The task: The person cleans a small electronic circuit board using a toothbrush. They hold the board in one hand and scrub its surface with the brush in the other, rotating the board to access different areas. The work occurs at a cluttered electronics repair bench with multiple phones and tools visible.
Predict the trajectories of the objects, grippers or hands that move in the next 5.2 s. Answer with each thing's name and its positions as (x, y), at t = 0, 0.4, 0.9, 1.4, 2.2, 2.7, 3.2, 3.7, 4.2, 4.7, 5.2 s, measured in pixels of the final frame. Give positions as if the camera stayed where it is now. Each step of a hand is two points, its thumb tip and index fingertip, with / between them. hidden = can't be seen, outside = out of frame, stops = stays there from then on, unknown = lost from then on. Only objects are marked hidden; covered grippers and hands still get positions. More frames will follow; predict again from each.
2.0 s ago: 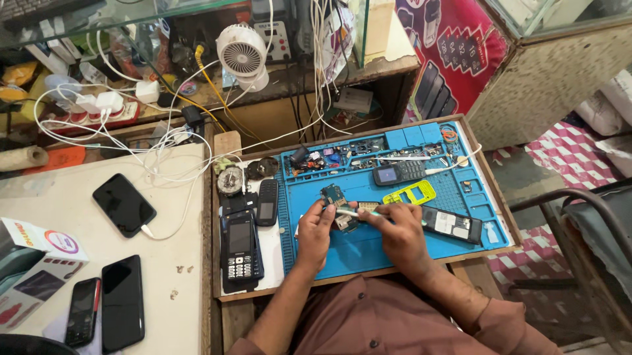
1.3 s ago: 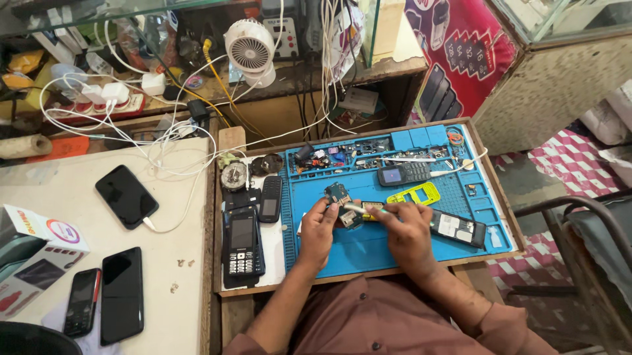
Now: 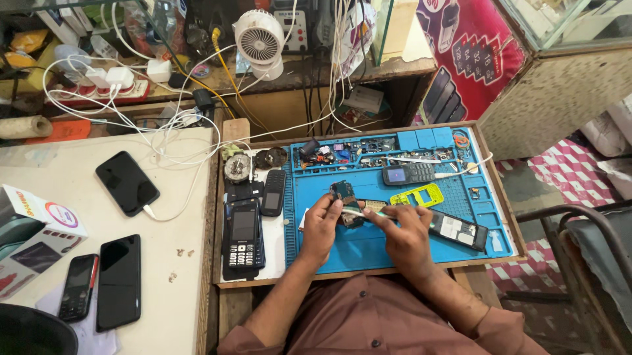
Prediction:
small green circuit board: (347, 203) (347, 205) (355, 217) (356, 215) (360, 208) stops
white and green toothbrush: (363, 214) (371, 209) (373, 207) (376, 205) (372, 209) (377, 206) (379, 205) (377, 207) stops
left hand: (339, 201)/(348, 199) (340, 201)/(350, 201) (355, 211)/(363, 205) (354, 211)/(363, 205) (357, 212)/(362, 200) (355, 209)/(360, 199) stops
right hand: (388, 221)/(368, 211) (392, 218)/(375, 204) (393, 215)/(377, 204) (395, 216)/(379, 202) (394, 216)/(376, 204) (396, 217)/(381, 202) (400, 215)/(383, 200) (397, 216)/(381, 204) stops

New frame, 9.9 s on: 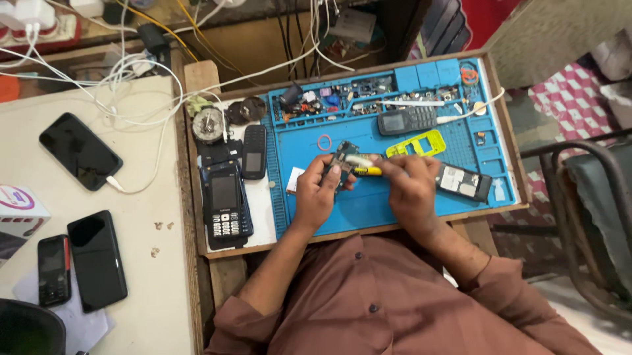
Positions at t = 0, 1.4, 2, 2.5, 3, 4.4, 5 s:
small green circuit board: (342, 163) (339, 165) (341, 162) (341, 165) (343, 165) (352, 168) (352, 174)
left hand: (336, 166)/(344, 161) (334, 166)/(341, 162) (335, 165)/(342, 160) (334, 167)/(343, 158) (337, 167)/(345, 156) (346, 170)/(355, 160) (354, 174)/(358, 163)
right hand: (391, 172)/(372, 159) (396, 176)/(378, 165) (392, 175)/(373, 165) (390, 174)/(373, 165) (393, 171)/(380, 161) (397, 169)/(381, 159) (400, 168)/(390, 155)

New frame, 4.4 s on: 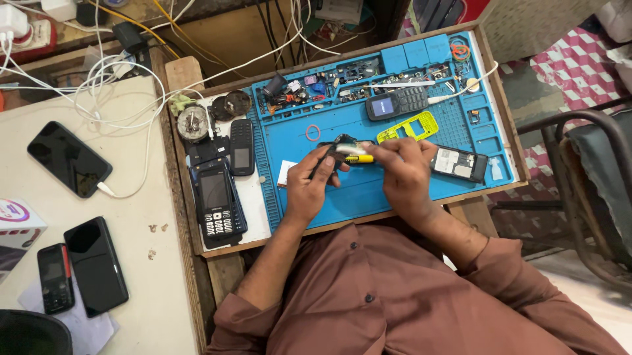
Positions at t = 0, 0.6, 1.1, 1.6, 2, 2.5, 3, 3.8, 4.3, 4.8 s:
white and green toothbrush: (362, 152) (368, 148) (365, 151) (376, 148) (364, 158) (364, 158) (365, 154) (351, 163) (349, 167) (358, 160)
left hand: (331, 157)/(340, 146) (340, 161)/(344, 148) (339, 162)/(343, 146) (337, 161)/(338, 143) (338, 160)/(338, 142) (336, 160)/(337, 142) (332, 161)/(339, 150) (319, 157)/(335, 144) (314, 157)/(331, 141) (315, 154)/(329, 140)
right hand: (384, 154)/(366, 144) (387, 152)/(374, 140) (381, 153)/(380, 135) (386, 153)/(382, 145) (379, 160)/(373, 151) (377, 160)/(370, 150) (378, 156)/(379, 142) (375, 164)/(358, 156) (371, 169)/(357, 163) (374, 164)/(366, 157)

